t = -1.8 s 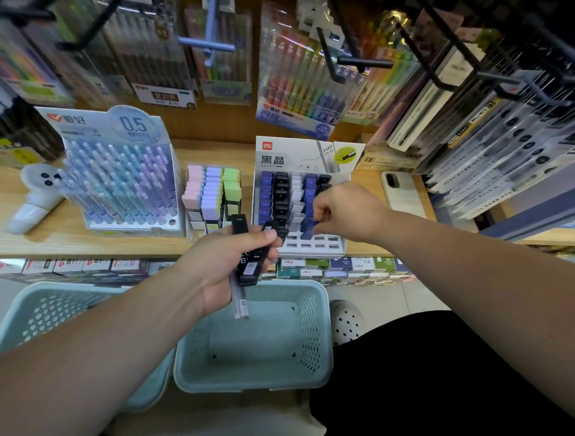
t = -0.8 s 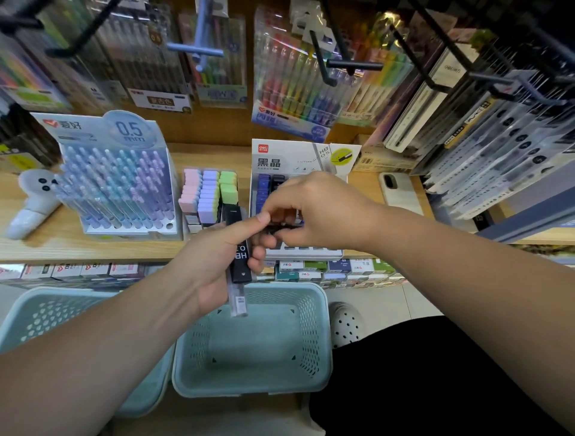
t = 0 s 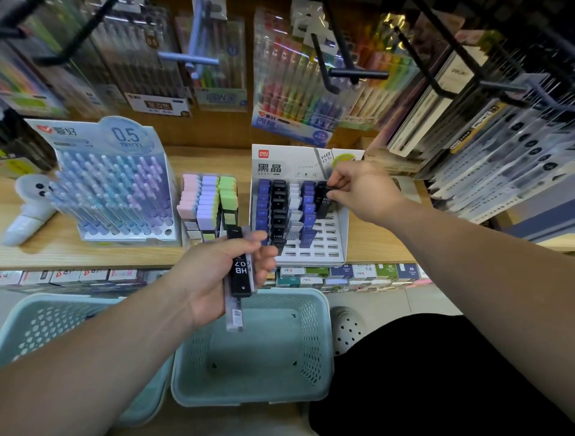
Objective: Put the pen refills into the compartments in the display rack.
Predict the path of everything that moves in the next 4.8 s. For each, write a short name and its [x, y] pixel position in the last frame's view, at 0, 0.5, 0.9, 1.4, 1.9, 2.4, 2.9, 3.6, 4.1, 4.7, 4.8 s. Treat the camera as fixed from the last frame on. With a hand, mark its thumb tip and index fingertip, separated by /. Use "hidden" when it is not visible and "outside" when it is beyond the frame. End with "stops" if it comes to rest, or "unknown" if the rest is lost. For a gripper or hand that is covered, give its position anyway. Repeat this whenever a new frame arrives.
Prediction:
black HB 0.7 refill case: [239, 262] [242, 259] [253, 268] [245, 267] [234, 273] [229, 269] [231, 268] [223, 258] [264, 230] [332, 210] [338, 205]
translucent white refill case: hidden [252, 251] [269, 262] [289, 226] [285, 248] [294, 233] [295, 232] [291, 234] stops
translucent white refill case: [233, 301] [239, 300] [243, 312] [233, 313] [226, 312] [213, 310] [217, 314] [214, 308] [222, 298] [235, 282] [237, 277]
left hand: [262, 246]/[271, 237] [259, 259]/[273, 236] [277, 267]/[295, 243] [276, 247]/[274, 249] [265, 236]/[262, 245] [233, 241]/[257, 245] [244, 258]/[246, 259] [232, 251]/[238, 247] [257, 242]/[252, 244] [238, 255]/[248, 234] [233, 252]/[244, 230]
right hand: [329, 197]/[330, 190] [326, 202]/[326, 197] [272, 213]/[278, 214] [308, 202]/[309, 188] [285, 252]/[261, 215] [292, 215]/[290, 206] [299, 221]/[298, 217] [298, 228]/[301, 229] [288, 224]/[290, 217] [331, 197]/[329, 179] [340, 191]/[341, 178]

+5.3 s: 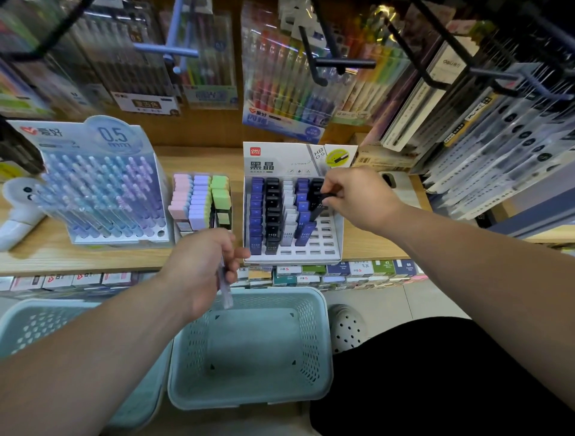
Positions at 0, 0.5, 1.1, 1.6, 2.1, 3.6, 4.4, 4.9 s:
translucent white refill case: [224, 280] [217, 265] [252, 262] [271, 242] [299, 237] [289, 242] [289, 242] hidden
left hand: [228, 255]/[237, 243] [216, 215]/[232, 236] [256, 233]/[279, 253] [257, 227]/[250, 230] [219, 235]/[205, 186] [221, 253]/[207, 195] [56, 360]/[45, 352] [92, 362]/[71, 352]
right hand: [325, 200]/[325, 195] [322, 207]/[319, 202] [274, 237]/[266, 223] [284, 261]/[272, 237] [298, 222]/[306, 226] [272, 224]/[299, 220] [155, 332]/[181, 327] [166, 336]/[185, 322]

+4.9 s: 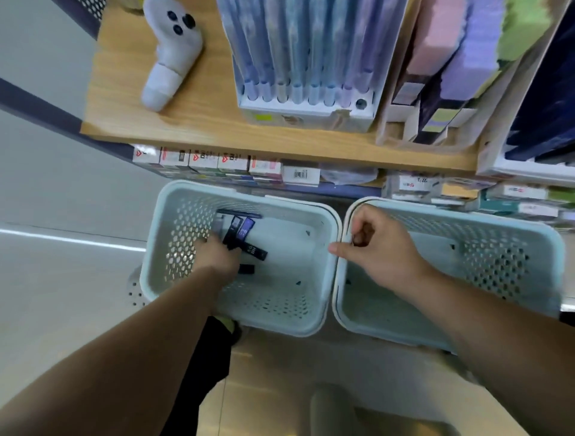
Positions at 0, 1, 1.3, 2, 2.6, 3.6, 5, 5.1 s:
blue refill case: [239, 213] [239, 213] [239, 213] [239, 213] [243, 217] [247, 229] [118, 262] [122, 270]
blue refill case: [243, 231] [257, 229] [254, 230] [244, 233] hidden hidden [128, 275] [131, 282]
black refill case: [232, 231] [247, 228] [246, 230] [244, 243] [247, 237] [236, 244] hidden hidden
black refill case: [251, 250] [251, 250] [251, 250] [251, 250] [251, 250] [251, 250] [246, 258] [238, 253]
translucent white refill case: [217, 227] hidden hidden hidden hidden [224, 212] [129, 232] [136, 239]
left hand: [235, 250]/[213, 236] [267, 234]/[247, 247] [266, 236]/[248, 241] [252, 230]/[242, 240] [240, 217]/[244, 220] [246, 216]/[245, 221] [139, 235]/[142, 247] [148, 241]/[148, 253]
right hand: [329, 248]/[356, 237] [332, 245]/[357, 240] [331, 245]/[358, 241] [330, 246]/[357, 241] [328, 246]/[355, 241] [301, 252]/[346, 233] [263, 258]/[264, 257] [258, 257]/[256, 256]

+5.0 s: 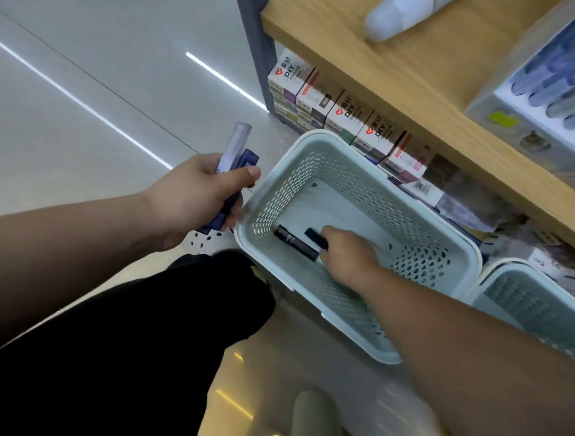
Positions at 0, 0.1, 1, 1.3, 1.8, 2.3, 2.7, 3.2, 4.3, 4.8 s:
blue refill case: [234, 189] [237, 202] [248, 209] [270, 208] outside hidden outside outside outside outside
blue refill case: [221, 203] [223, 214] hidden hidden outside hidden outside outside outside outside
black refill case: [319, 240] [314, 231] [301, 243] [324, 227] outside hidden hidden outside outside outside
black HB 0.5 refill case: [296, 243] [296, 243] [295, 244] [313, 235] outside hidden outside outside outside outside
translucent white refill case: [232, 155] [238, 167] [251, 174] [275, 181] hidden hidden hidden hidden hidden hidden
left hand: [257, 168]/[252, 182] [263, 180]/[260, 194] [272, 187]/[268, 197] [293, 202]/[281, 209] unknown
right hand: [327, 247]/[328, 245] [322, 243]/[321, 241] [293, 247]/[306, 257] [309, 231]/[316, 247] outside unknown

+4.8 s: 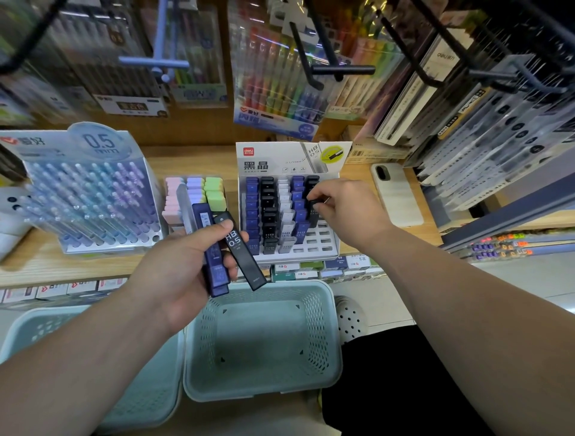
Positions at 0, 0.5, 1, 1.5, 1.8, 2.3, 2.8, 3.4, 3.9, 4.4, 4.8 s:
blue refill case: [211, 245] [215, 248] [232, 268] [229, 259] [233, 256] [249, 262] [281, 249] [281, 241] [279, 276] [312, 232] [308, 236]
blue refill case: [212, 263] [214, 267] [223, 276] [220, 270] [224, 267] [239, 268] [250, 278] [241, 273] [235, 268] stops
black refill case: hidden hidden hidden hidden hidden hidden [240, 272] [236, 261] [227, 266] stops
black HB 0.5 refill case: [240, 251] [245, 253] [259, 278] [321, 217] [317, 222] hidden hidden hidden hidden hidden hidden
translucent white refill case: [187, 214] [192, 214] [207, 229] [204, 222] [210, 221] [226, 232] [234, 235] [229, 232] [220, 229] [212, 233] [215, 237]
left hand: [236, 223]/[238, 225] [242, 226]/[242, 229] [261, 239]/[256, 239] [246, 234]/[251, 238] [253, 240]/[257, 235] [258, 254]/[269, 242] [266, 256]/[280, 246] [283, 266]/[269, 246] [269, 257]/[256, 245] [246, 247]/[256, 244] [248, 241]/[255, 239]
right hand: [320, 204]/[310, 197] [307, 187]/[313, 183] [258, 253]/[253, 237] [328, 213]/[326, 208] [322, 218]/[317, 213] [295, 198]/[300, 206] [280, 217]/[287, 217] [286, 221]/[281, 216] [292, 301]/[250, 228] [314, 221]/[307, 197] [312, 231]/[310, 220]

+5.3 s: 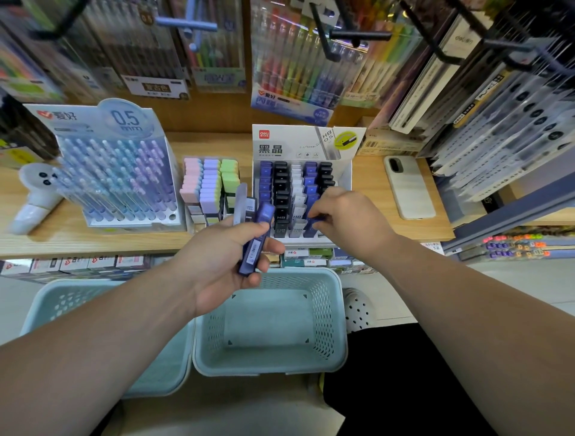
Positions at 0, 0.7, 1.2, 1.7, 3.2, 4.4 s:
blue refill case: [257, 239] [274, 230] [358, 167] [342, 166] hidden [340, 172]
black refill case: [249, 225] [254, 210] [250, 209] [266, 208] [297, 207] [335, 210]
translucent white refill case: [240, 209] [241, 201] [236, 186] [250, 190] [258, 191] [254, 218]
left hand: [269, 226]/[272, 227] [277, 215]/[281, 220] [261, 205]/[263, 208] [275, 205]/[272, 204] [285, 205]/[289, 207] [254, 204]/[263, 214]
right hand: [315, 222]/[309, 216] [290, 193]/[296, 198] [374, 156]/[376, 148] [350, 159]/[346, 152] [307, 172]/[316, 184] [346, 205]/[347, 197]

